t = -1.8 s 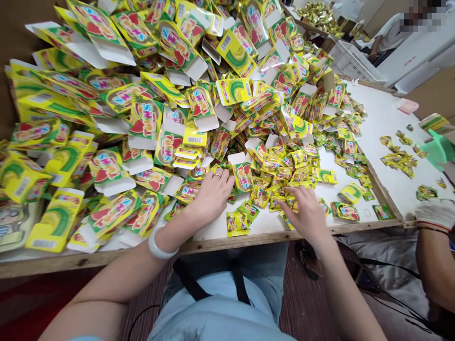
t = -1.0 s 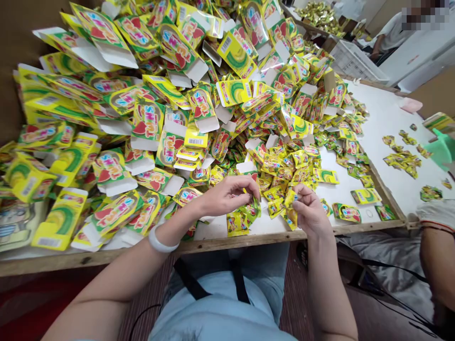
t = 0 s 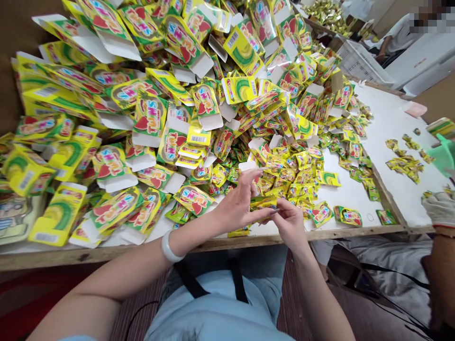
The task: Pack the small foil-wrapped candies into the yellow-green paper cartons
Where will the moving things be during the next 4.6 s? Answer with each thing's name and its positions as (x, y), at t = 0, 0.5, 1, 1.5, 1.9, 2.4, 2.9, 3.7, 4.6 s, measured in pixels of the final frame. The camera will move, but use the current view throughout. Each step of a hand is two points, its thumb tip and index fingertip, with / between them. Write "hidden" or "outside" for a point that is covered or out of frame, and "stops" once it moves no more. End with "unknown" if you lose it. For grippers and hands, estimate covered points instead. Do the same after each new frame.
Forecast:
yellow-green paper carton: (250, 175) (250, 175) (253, 186) (252, 180) (257, 191) (265, 208) (265, 217) (356, 208) (356, 208)
bunch of foil-wrapped candies: (264, 203) (288, 201) (290, 201) (275, 204) (308, 183) (291, 196) (282, 208) hidden hidden
left hand: (274, 212)/(266, 175) (264, 185)/(249, 180) (258, 186)/(251, 171) (259, 186)/(253, 166) unknown
right hand: (264, 210)/(264, 210) (283, 203)/(281, 202) (285, 202)/(284, 203) (273, 205)/(273, 202) (303, 189)/(306, 183) (287, 204)/(283, 198) (287, 214)/(285, 211) unknown

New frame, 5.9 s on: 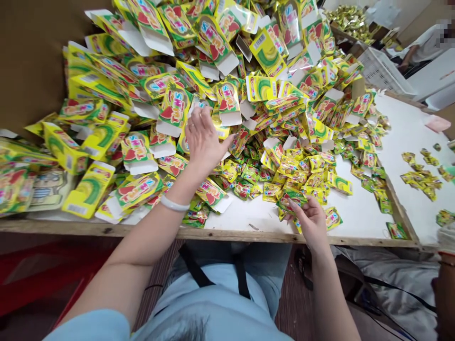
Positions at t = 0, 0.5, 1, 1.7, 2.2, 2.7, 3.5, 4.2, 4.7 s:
yellow-green paper carton: hidden (272, 164) (275, 183) (274, 202) (279, 218) (359, 210) stops
bunch of foil-wrapped candies: (293, 201) (288, 202) (325, 194) (299, 201) hidden hidden hidden hidden hidden
yellow-green paper carton: hidden hidden (247, 177) (247, 177) (247, 177) (251, 191) (243, 207) stops
bunch of foil-wrapped candies: hidden hidden hidden hidden hidden hidden (288, 190) (282, 177) (238, 199)
left hand: (238, 135)/(221, 112) (279, 198)/(283, 164) (281, 200)/(273, 205) (284, 234)/(271, 224) (288, 250)/(273, 241) (255, 176)/(252, 164) (254, 185)/(255, 171) (281, 176)/(280, 175) (258, 147)/(255, 141)
right hand: (291, 204)/(297, 201) (288, 204)/(285, 198) (322, 201)/(325, 197) (301, 210)/(291, 202) (292, 228)/(283, 229) (283, 198)/(287, 185) (289, 191)/(297, 193) (279, 184)/(281, 176) (240, 216)/(248, 220)

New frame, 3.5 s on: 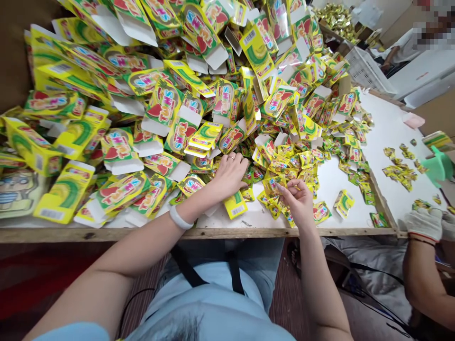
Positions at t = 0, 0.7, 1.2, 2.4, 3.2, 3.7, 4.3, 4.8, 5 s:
yellow-green paper carton: (234, 203) (234, 203) (234, 203) (262, 190) (267, 208) (349, 180) stops
bunch of foil-wrapped candies: (279, 187) (272, 174) (229, 197) (283, 180) hidden hidden hidden hidden hidden
bunch of foil-wrapped candies: hidden hidden hidden hidden hidden hidden (244, 161) (259, 167) (257, 172)
left hand: (246, 182)/(245, 169) (271, 172)/(270, 172) (247, 144)/(245, 138) (275, 215)/(266, 205) (273, 236)/(280, 214) (245, 183)/(252, 173) (240, 161)/(245, 154) (257, 165)/(257, 163) (260, 168)/(255, 165)
right hand: (279, 187)/(287, 189) (269, 181)/(271, 173) (231, 215)/(240, 218) (282, 188)/(283, 195) (275, 218)/(264, 223) (294, 205)/(297, 195) (260, 179)/(258, 173) (264, 185)/(260, 173) (256, 188)/(251, 176)

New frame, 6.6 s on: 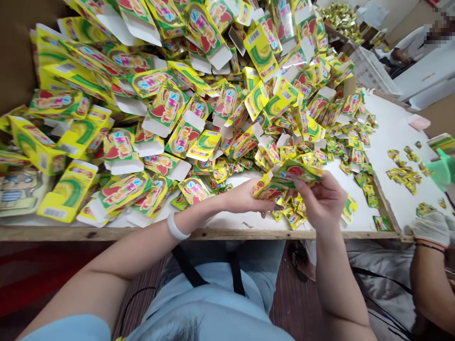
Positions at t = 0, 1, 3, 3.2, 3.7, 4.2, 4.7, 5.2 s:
bunch of foil-wrapped candies: (299, 174) (284, 197) hidden hidden hidden hidden hidden hidden
yellow-green paper carton: (269, 187) (270, 200) hidden hidden hidden hidden hidden hidden
yellow-green paper carton: (245, 142) (245, 142) (245, 142) (245, 142) (245, 142) (245, 142) (245, 142) (248, 168)
bunch of foil-wrapped candies: hidden hidden hidden hidden (266, 167) (277, 175) (268, 208) (284, 201)
left hand: (282, 210)/(278, 199) (274, 224)/(274, 218) (220, 171)/(220, 167) (223, 163)/(220, 165) (261, 163)/(257, 161) (269, 175)/(262, 174) (245, 180)/(257, 175) (266, 173)/(252, 159)
right hand: (300, 184)/(301, 176) (294, 203)/(279, 194) (284, 208)/(286, 198) (250, 213)/(253, 196) (275, 181)/(273, 180) (276, 181)/(276, 179) (268, 215)/(262, 214) (280, 203)/(281, 197)

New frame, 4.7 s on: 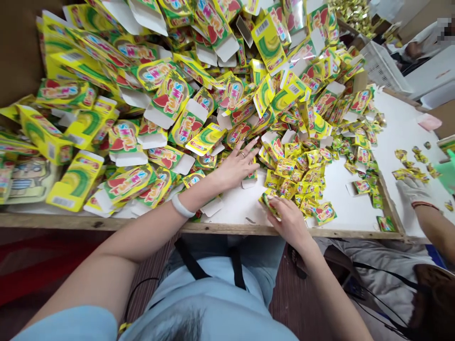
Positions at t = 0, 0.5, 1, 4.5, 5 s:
yellow-green paper carton: (249, 172) (252, 163) (268, 184) hidden hidden
bunch of foil-wrapped candies: (270, 204) (287, 197) (291, 174) hidden hidden
bunch of foil-wrapped candies: hidden hidden hidden (227, 169) (236, 188)
left hand: (248, 175)/(259, 171) (269, 169)/(255, 154) (282, 206)/(280, 191) unknown
right hand: (269, 211)/(264, 210) (282, 199)/(283, 194) (293, 179)/(293, 175) (240, 177)/(240, 180) (230, 196)/(238, 184)

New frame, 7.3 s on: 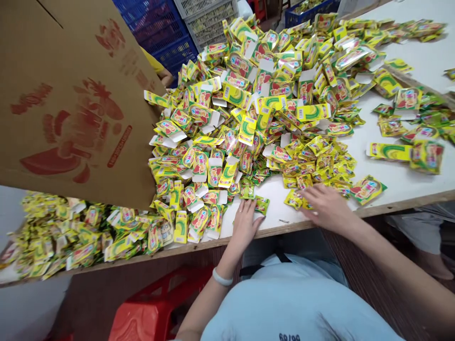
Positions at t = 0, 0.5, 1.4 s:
left hand: (260, 218)/(256, 202) (268, 207)/(265, 198) (264, 200)/(269, 195)
right hand: (301, 207)/(297, 196) (298, 198)/(294, 195) (277, 202)/(277, 191)

